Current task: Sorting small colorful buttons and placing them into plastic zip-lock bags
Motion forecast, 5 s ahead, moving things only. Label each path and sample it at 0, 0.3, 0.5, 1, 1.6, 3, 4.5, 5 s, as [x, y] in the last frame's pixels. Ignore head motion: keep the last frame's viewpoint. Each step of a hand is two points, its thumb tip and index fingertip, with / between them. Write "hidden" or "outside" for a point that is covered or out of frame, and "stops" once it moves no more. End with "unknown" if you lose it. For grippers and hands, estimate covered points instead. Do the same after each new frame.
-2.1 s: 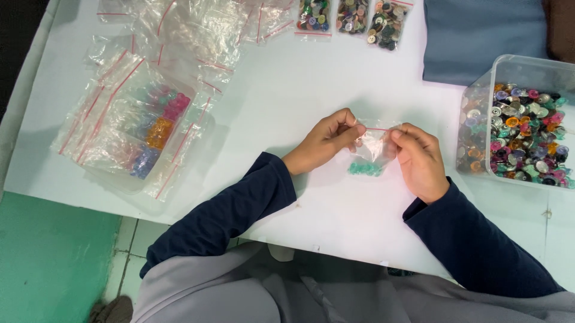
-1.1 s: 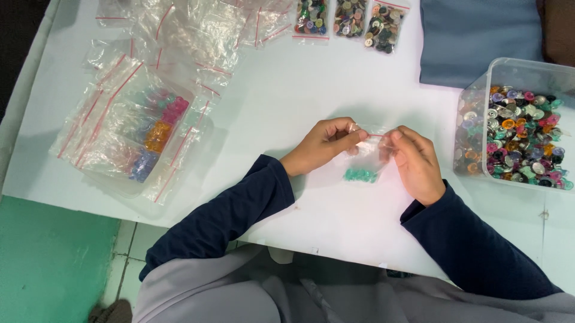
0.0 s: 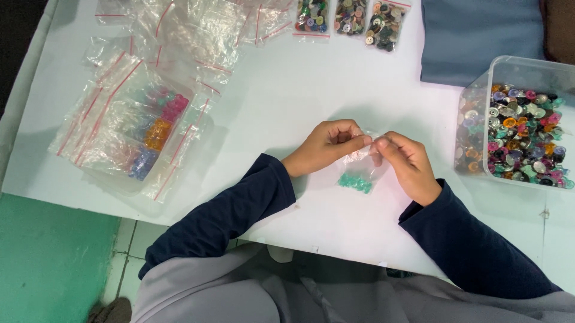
small zip-lock bag of teal buttons: [360, 163] [361, 160] [362, 158] [360, 157] [360, 141] [182, 87] [165, 91] [163, 91]
left hand: [367, 140]/[362, 147] [365, 133]/[357, 144] [365, 132]/[357, 143] [363, 127]/[355, 141] [351, 113]/[350, 127] [181, 125]/[165, 116] [181, 116]/[171, 117] [264, 160]/[255, 152]
right hand: [381, 139]/[375, 157] [385, 136]/[375, 152] [391, 134]/[374, 147] [394, 133]/[372, 140] [361, 158]/[359, 144] [208, 109]/[208, 84] [212, 99]/[191, 111] [265, 135]/[253, 127]

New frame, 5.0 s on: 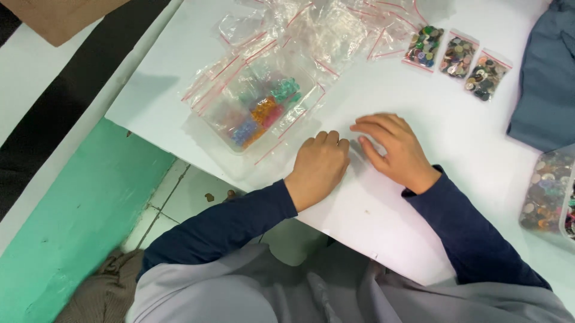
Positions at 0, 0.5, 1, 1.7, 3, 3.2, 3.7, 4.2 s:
pile of mixed colorful buttons: [553, 196] [553, 196] [553, 196] [571, 201] outside outside outside outside
left hand: [344, 160]/[339, 150] [402, 176]/[404, 160] outside [519, 223]/outside [536, 229]/outside [530, 229]/[573, 188] outside outside
right hand: [360, 138]/[352, 128] [414, 180]/[412, 170] outside [546, 224]/outside [552, 234]/outside [545, 228]/outside outside outside

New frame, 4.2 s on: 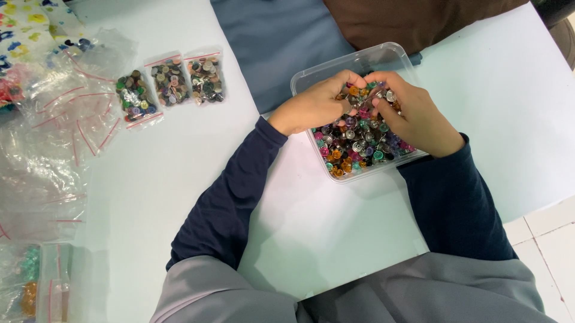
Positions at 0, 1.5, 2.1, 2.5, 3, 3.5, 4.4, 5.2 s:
translucent pink button: hidden [367, 103] [367, 108] [367, 107] [359, 99] [282, 136] [246, 167] [243, 166]
translucent pink button: hidden hidden hidden hidden hidden [377, 91] [268, 165] [271, 157]
left hand: [346, 106]/[362, 91] [343, 101]/[351, 82] [353, 123]/[350, 120] [357, 107]/[350, 113] [356, 104]/[361, 95] [283, 143]/[289, 134] [250, 172]/[247, 166] [245, 171]/[243, 166]
right hand: [377, 103]/[367, 80] [374, 103]/[364, 97] [372, 108]/[370, 100] [377, 98]/[365, 96] [369, 116]/[367, 113] [380, 91]/[371, 85] [265, 170]/[266, 163] [265, 164]/[269, 155]

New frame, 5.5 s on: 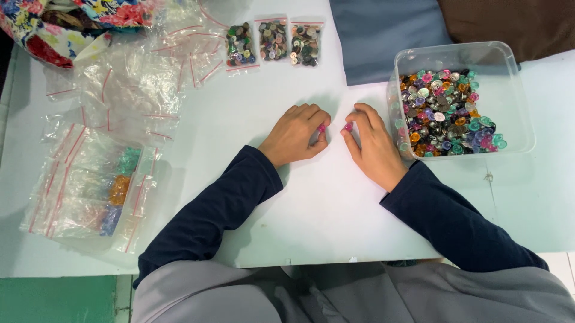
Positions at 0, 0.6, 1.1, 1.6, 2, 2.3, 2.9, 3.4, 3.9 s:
translucent pink button: hidden hidden hidden hidden hidden hidden [319, 106] [270, 128] [280, 132]
translucent pink button: hidden hidden hidden hidden [424, 117] [427, 119] [462, 89] [313, 146] [306, 130]
left hand: [322, 133]/[323, 126] [399, 100]/[404, 86] [404, 108]/[402, 104] [404, 111]/[399, 111] [409, 111]/[412, 107] [419, 106]/[423, 106] [322, 108]/[317, 105] [273, 136]/[274, 128] [281, 140]/[282, 129]
right hand: [343, 131]/[349, 120] [456, 117]/[434, 114] [419, 124]/[416, 108] [426, 118]/[424, 106] [429, 122]/[436, 110] [423, 120]/[438, 113] [466, 84]/[460, 81] [300, 153]/[308, 146] [300, 140]/[302, 124]

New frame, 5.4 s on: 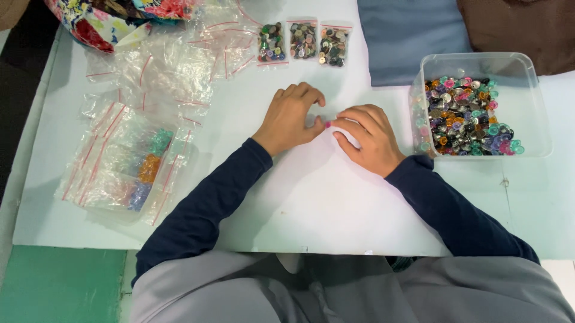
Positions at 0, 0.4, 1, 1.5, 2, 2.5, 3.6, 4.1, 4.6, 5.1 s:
left hand: [317, 122]/[320, 107] [434, 99]/[438, 79] [423, 138]/[442, 91] [459, 113]/[460, 92] [462, 91]/[478, 88] [464, 91]/[473, 79] [423, 115]/[425, 125] [439, 113]/[439, 110] [458, 99]/[449, 100] [444, 108]/[456, 96]
right hand: [334, 132]/[332, 123] [453, 94]/[452, 77] [431, 143]/[448, 107] [462, 119]/[470, 98] [475, 99]/[482, 97] [482, 93]/[484, 77] [449, 132]/[463, 99] [448, 138]/[455, 114] [491, 99]/[475, 92] [501, 94]/[482, 82]

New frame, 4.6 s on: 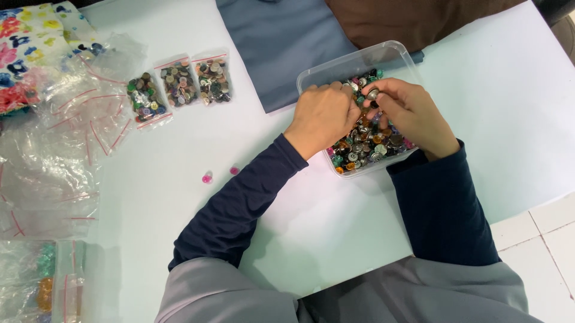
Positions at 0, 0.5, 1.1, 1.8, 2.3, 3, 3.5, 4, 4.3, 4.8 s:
translucent pink button: hidden hidden hidden [328, 96] [183, 184] [166, 201] [163, 198] [205, 215] [228, 222] hidden
translucent pink button: hidden hidden hidden [368, 115] [264, 220] [184, 191] [184, 189] [242, 233] [274, 199] [287, 168]
left hand: [350, 104]/[344, 105] [344, 112]/[349, 97] [344, 112]/[347, 101] [331, 105]/[327, 93] [186, 190]/[182, 183] [171, 206]/[167, 197] [169, 203]/[166, 194] [209, 220]/[207, 214] [228, 223]/[227, 218] [251, 181]/[254, 179]
right hand: [379, 96]/[362, 92] [384, 92]/[364, 81] [365, 86]/[370, 105] [345, 110]/[365, 108] [258, 220]/[257, 216] [180, 191]/[182, 188] [183, 191]/[181, 186] [241, 236]/[238, 232] [274, 202]/[269, 196] [292, 171]/[287, 160]

